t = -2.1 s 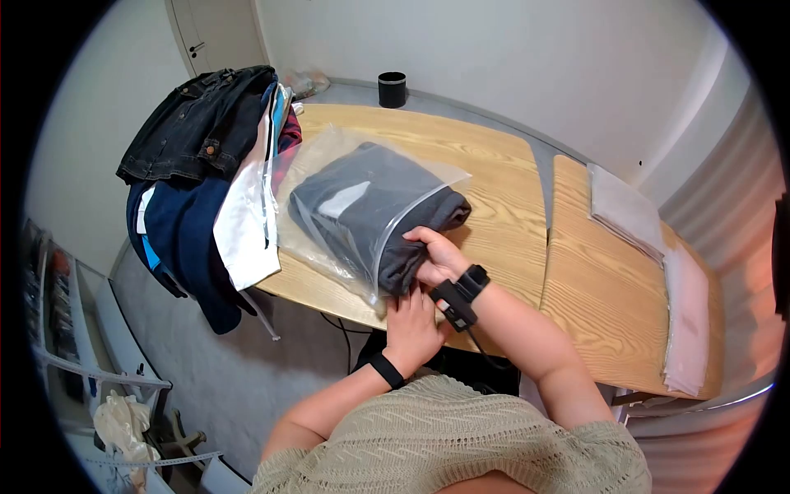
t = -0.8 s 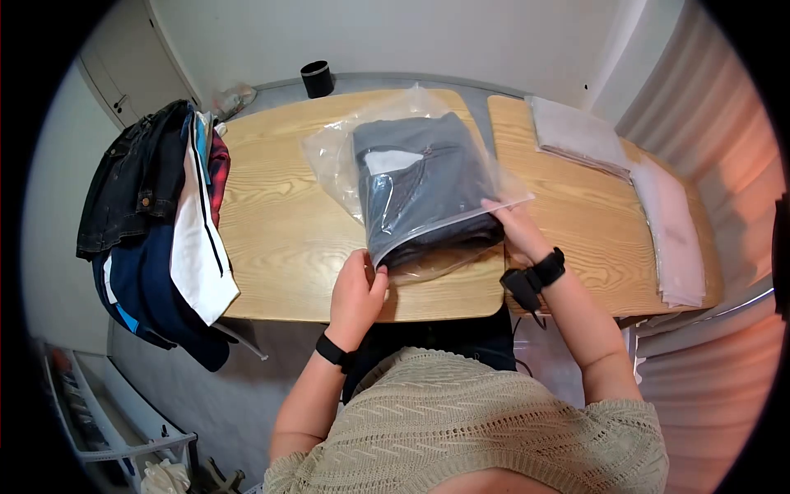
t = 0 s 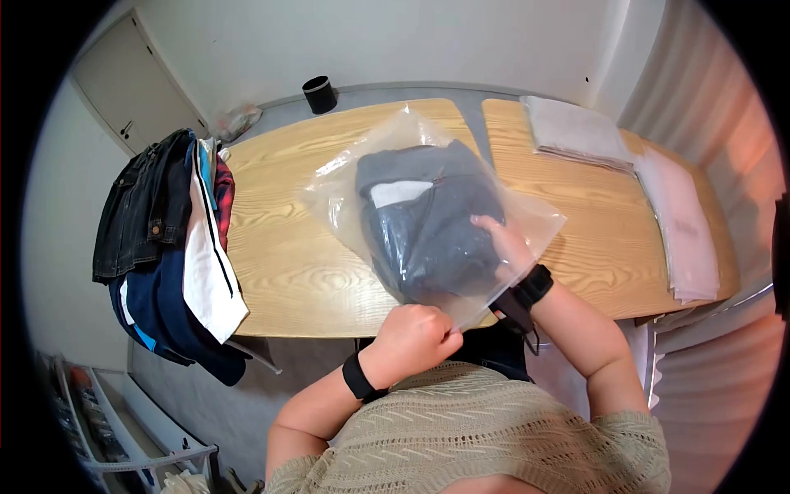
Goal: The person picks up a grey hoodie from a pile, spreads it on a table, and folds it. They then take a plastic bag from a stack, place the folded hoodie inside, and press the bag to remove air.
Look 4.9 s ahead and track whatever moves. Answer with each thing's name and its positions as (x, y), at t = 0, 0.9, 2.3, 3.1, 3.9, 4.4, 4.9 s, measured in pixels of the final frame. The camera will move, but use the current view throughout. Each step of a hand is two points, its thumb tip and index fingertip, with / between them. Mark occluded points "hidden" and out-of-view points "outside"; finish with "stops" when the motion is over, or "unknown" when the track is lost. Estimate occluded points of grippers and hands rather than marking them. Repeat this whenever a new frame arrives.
folded grey hoodie: (430, 220) (446, 225) (453, 239) (405, 230) (340, 226) (344, 232) (339, 234)
clear plastic zip bag: (426, 216) (441, 226) (406, 225) (379, 219) (346, 233) (347, 242) (345, 247)
left hand: (455, 330)/(437, 334) (412, 112)/(392, 124) (371, 268)/(364, 270) (390, 320)/(381, 326) (383, 353)/(369, 356) (332, 370)/(323, 374) (391, 343)/(379, 310)
right hand: (475, 213)/(473, 209) (476, 192)/(464, 207) (510, 230)/(499, 224) (436, 243)/(422, 239) (352, 249)/(342, 255) (416, 210)/(417, 204) (367, 250)/(361, 254)

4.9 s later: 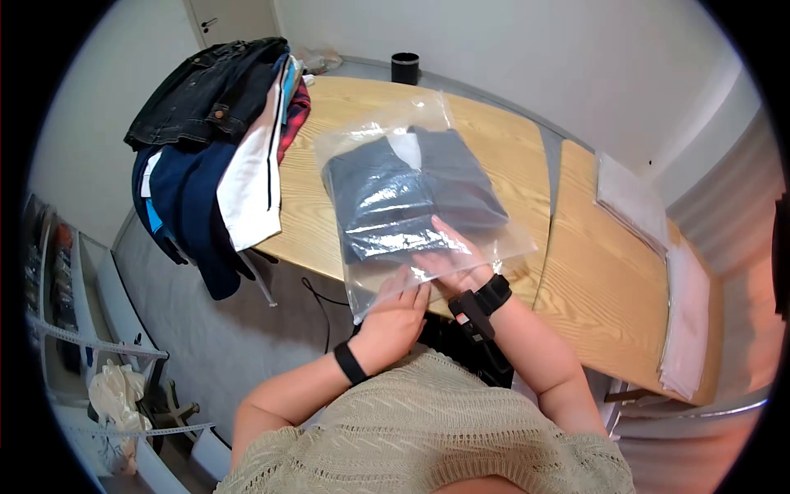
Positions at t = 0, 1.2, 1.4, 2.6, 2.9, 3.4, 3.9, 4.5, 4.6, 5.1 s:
folded grey hoodie: (413, 194) (393, 159) (387, 154) (372, 151) (376, 149) (380, 145) (382, 142) (386, 152) (387, 151) (425, 182)
clear plastic zip bag: (417, 207) (411, 192) (401, 188) (392, 189) (394, 189) (397, 188) (402, 183) (398, 203) (401, 202) (431, 229)
left hand: (422, 314)/(427, 277) (381, 277)/(363, 253) (367, 281)/(355, 275) (382, 297)/(364, 301) (391, 287)/(373, 290) (393, 307)/(384, 301) (388, 295)/(378, 295) (313, 210)/(319, 227) (329, 201)/(333, 223) (356, 238)/(347, 252)
right hand: (435, 219)/(423, 221) (393, 182)/(389, 202) (370, 171)/(363, 178) (366, 214)/(375, 197) (347, 164)/(346, 142) (336, 177)/(336, 154) (369, 175)/(380, 139) (510, 186)/(506, 188) (494, 189)/(496, 199) (534, 268)/(534, 279)

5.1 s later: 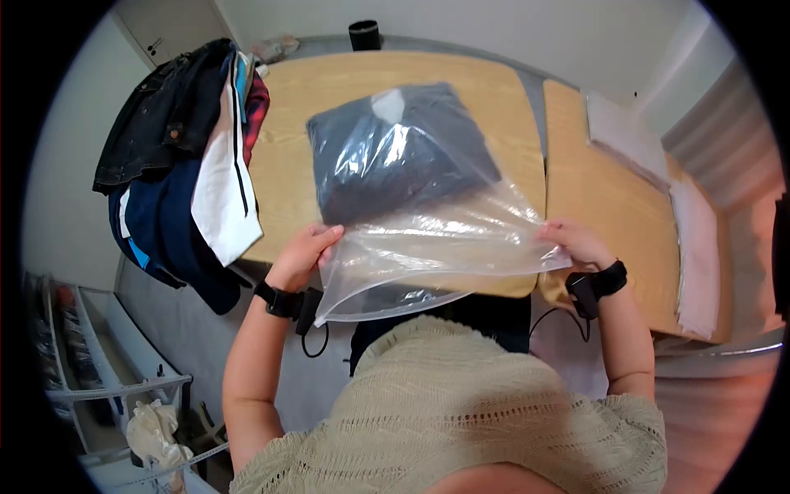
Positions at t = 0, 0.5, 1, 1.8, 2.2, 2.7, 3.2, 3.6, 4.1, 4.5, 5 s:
folded grey hoodie: (400, 151) (417, 167) (429, 142) (474, 144) (481, 188) (464, 207) (465, 211) stops
clear plastic zip bag: (417, 200) (429, 216) (448, 173) (491, 103) (492, 156) (465, 237) (462, 223) (462, 222) stops
left hand: (340, 226)/(332, 243) (329, 255)/(342, 227) (313, 151)/(336, 132) (316, 87)/(339, 91) (349, 124)/(374, 135) (348, 242)/(364, 256) (359, 237)/(392, 272) (355, 203)/(379, 250) (351, 226)/(358, 257) (357, 231)/(365, 260) (447, 261)/(461, 208)
right hand: (535, 224)/(537, 235) (550, 248)/(527, 210) (564, 150)/(548, 128) (655, 115)/(630, 136) (616, 203)/(603, 178) (550, 283)/(544, 274) (580, 255)/(555, 271) (576, 238)/(557, 265) (587, 238)/(578, 254) (510, 270)/(517, 237) (467, 248)/(473, 204)

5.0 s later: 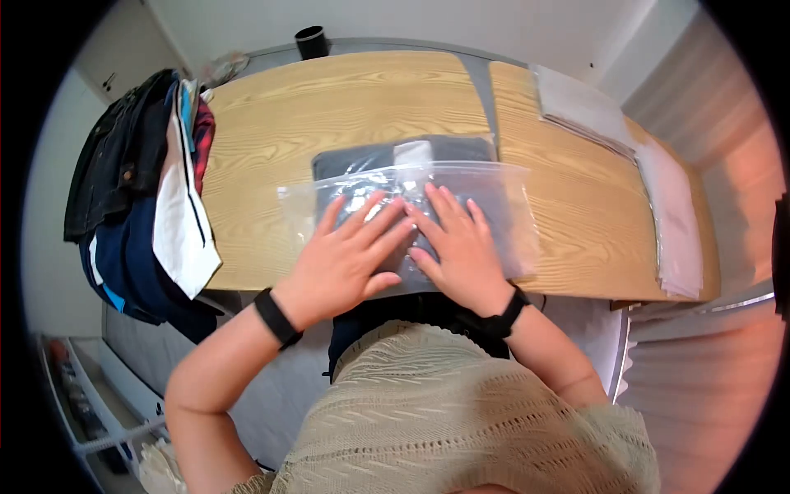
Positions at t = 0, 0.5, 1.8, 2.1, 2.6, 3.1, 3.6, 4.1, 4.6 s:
folded grey hoodie: (413, 212) (413, 212) (413, 212) (413, 212) (413, 212) (412, 213) (386, 118) (386, 113) (404, 203)
clear plastic zip bag: (413, 216) (413, 216) (413, 216) (413, 216) (413, 216) (412, 214) (386, 115) (386, 110) (404, 203)
right hand: (414, 249)/(413, 202) (422, 259)/(412, 212) (421, 232)/(412, 197) (420, 231)/(412, 196) (489, 250)/(477, 218) (513, 243)/(504, 228) (491, 114)/(508, 81) (467, 140)/(476, 122) (479, 184)/(478, 189)

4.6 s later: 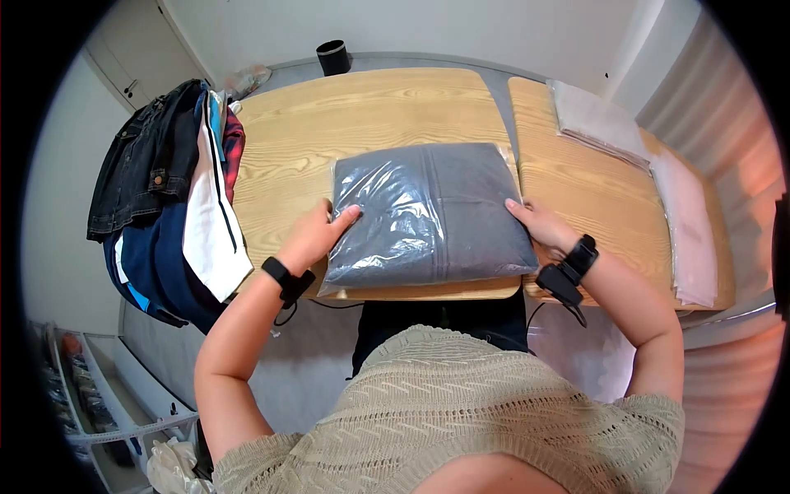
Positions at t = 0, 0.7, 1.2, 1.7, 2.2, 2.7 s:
left hand: (353, 208)/(335, 203) (409, 258)/(419, 207) (404, 243)/(418, 204) (334, 202)/(335, 215) (356, 217)/(354, 214) (357, 216)/(364, 212)
right hand: (503, 198)/(502, 203) (428, 243)/(426, 202) (442, 249)/(447, 198) (503, 278)/(520, 208) (507, 251)/(529, 197) (503, 220)/(470, 217)

